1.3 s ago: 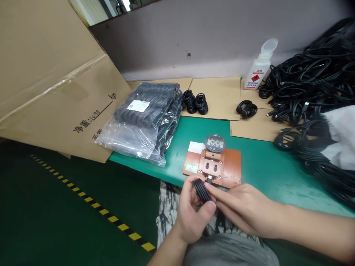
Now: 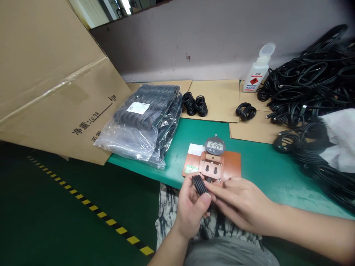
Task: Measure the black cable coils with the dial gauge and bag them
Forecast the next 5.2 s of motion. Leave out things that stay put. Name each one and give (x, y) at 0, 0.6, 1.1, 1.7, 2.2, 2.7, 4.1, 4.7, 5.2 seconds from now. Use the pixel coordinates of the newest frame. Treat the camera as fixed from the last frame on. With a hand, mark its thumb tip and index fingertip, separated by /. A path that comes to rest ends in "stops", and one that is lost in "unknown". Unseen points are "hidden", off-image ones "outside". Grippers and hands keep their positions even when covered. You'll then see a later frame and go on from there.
black coiled cable: (200, 187) (202, 186) (202, 185) (202, 185) (202, 185) (202, 185) (220, 216) (217, 219) (221, 210)
left hand: (207, 192)/(204, 179) (210, 190)/(206, 183) (210, 190)/(207, 183) (211, 188)/(206, 183) (211, 189)/(206, 183) (212, 190)/(206, 183) (226, 220)/(215, 185) (220, 216)/(218, 198) unknown
right hand: (219, 199)/(203, 184) (221, 195)/(205, 185) (220, 195)/(204, 183) (220, 196)/(205, 184) (220, 196)/(205, 184) (221, 195)/(205, 185) (231, 227)/(229, 221) (226, 235)/(230, 235) (226, 225)/(232, 228)

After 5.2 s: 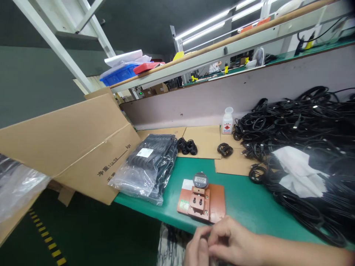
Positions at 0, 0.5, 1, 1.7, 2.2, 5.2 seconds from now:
black coiled cable: (206, 239) (203, 241) (203, 236) (202, 235) (192, 241) (189, 143)
black coiled cable: (226, 151) (226, 151) (226, 151) (226, 151) (226, 151) (232, 188)
right hand: (209, 253)/(216, 259) (208, 242)/(210, 232) (211, 245)/(199, 219) (211, 239)/(199, 222) (211, 238)/(204, 226) (231, 190)/(225, 179)

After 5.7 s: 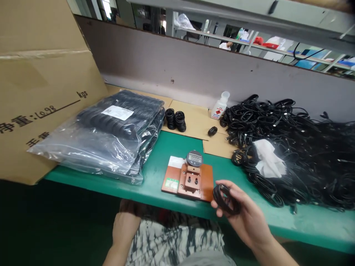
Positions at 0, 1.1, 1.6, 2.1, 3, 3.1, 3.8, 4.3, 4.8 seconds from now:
black coiled cable: (225, 199) (180, 251) (195, 245) (223, 200) (205, 211) (206, 211) (208, 221) (204, 224) (190, 235)
left hand: (139, 203)/(139, 201) (139, 208)/(137, 207) (141, 223)/(139, 224) (141, 210)/(138, 204) (139, 206)/(140, 208) (139, 206)/(139, 208) (139, 205)/(139, 208) (141, 204)/(143, 207) (182, 250)/(183, 232)
right hand: (229, 189)/(219, 184) (182, 246)/(176, 248) (196, 246)/(192, 237) (221, 198)/(221, 194) (200, 214)/(190, 212) (200, 212)/(190, 213) (197, 221)/(189, 216) (193, 223)/(184, 217) (186, 249)/(182, 229)

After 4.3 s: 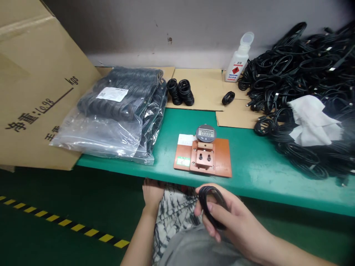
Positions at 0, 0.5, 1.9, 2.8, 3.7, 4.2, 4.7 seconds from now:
black coiled cable: (213, 207) (203, 214) (205, 215) (203, 199) (194, 187) (195, 184) (196, 181)
left hand: (161, 178)/(162, 181) (196, 220)/(195, 206) (206, 221)/(216, 209) (207, 192)/(211, 213) (200, 180)/(206, 197) (200, 178)/(208, 195) (200, 176)/(205, 192)
right hand: (204, 201)/(195, 193) (200, 220)/(195, 204) (206, 201)/(204, 208) (212, 192)/(203, 190) (210, 183)/(199, 175) (210, 181)/(200, 173) (210, 178)/(199, 171)

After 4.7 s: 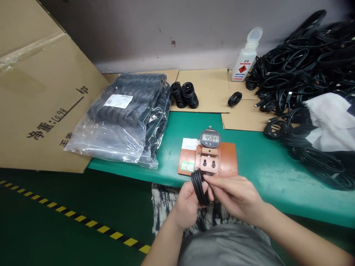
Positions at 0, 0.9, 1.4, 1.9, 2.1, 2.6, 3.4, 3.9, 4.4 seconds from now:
black coiled cable: (200, 188) (199, 187) (199, 187) (199, 187) (199, 189) (205, 212) (195, 219) (198, 223) (203, 216)
left hand: (205, 183)/(210, 199) (205, 182)/(210, 198) (204, 181)/(209, 197) (205, 182)/(209, 197) (205, 184)/(209, 201) (202, 209)/(218, 220) (190, 227)/(198, 191) (188, 217)/(202, 193) (192, 209)/(202, 190)
right hand: (215, 186)/(202, 178) (214, 186)/(202, 179) (214, 185)/(202, 178) (214, 185)/(202, 178) (216, 188)/(206, 185) (207, 199)/(214, 207) (202, 204)/(208, 207) (205, 211)/(203, 210) (203, 217)/(211, 216)

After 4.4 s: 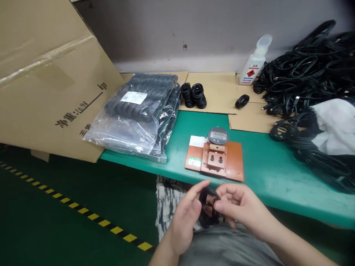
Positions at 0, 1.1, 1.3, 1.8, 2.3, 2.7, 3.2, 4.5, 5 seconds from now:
black coiled cable: (209, 206) (212, 210) (213, 215) (214, 220) (216, 219) (222, 230) (222, 202) (218, 187) (218, 186)
left hand: (200, 199)/(208, 184) (203, 205)/(211, 194) (204, 207)/(211, 197) (210, 214)/(214, 209) (218, 214)/(219, 222) (216, 220)/(226, 231) (218, 200)/(214, 209) (213, 185)/(214, 194) (214, 184)/(215, 193)
right hand: (210, 205)/(217, 207) (208, 203)/(207, 204) (209, 205)/(206, 209) (209, 208)/(210, 211) (217, 205)/(210, 207) (216, 192)/(212, 196) (227, 193)/(215, 182) (224, 178)/(212, 173) (224, 177)/(212, 174)

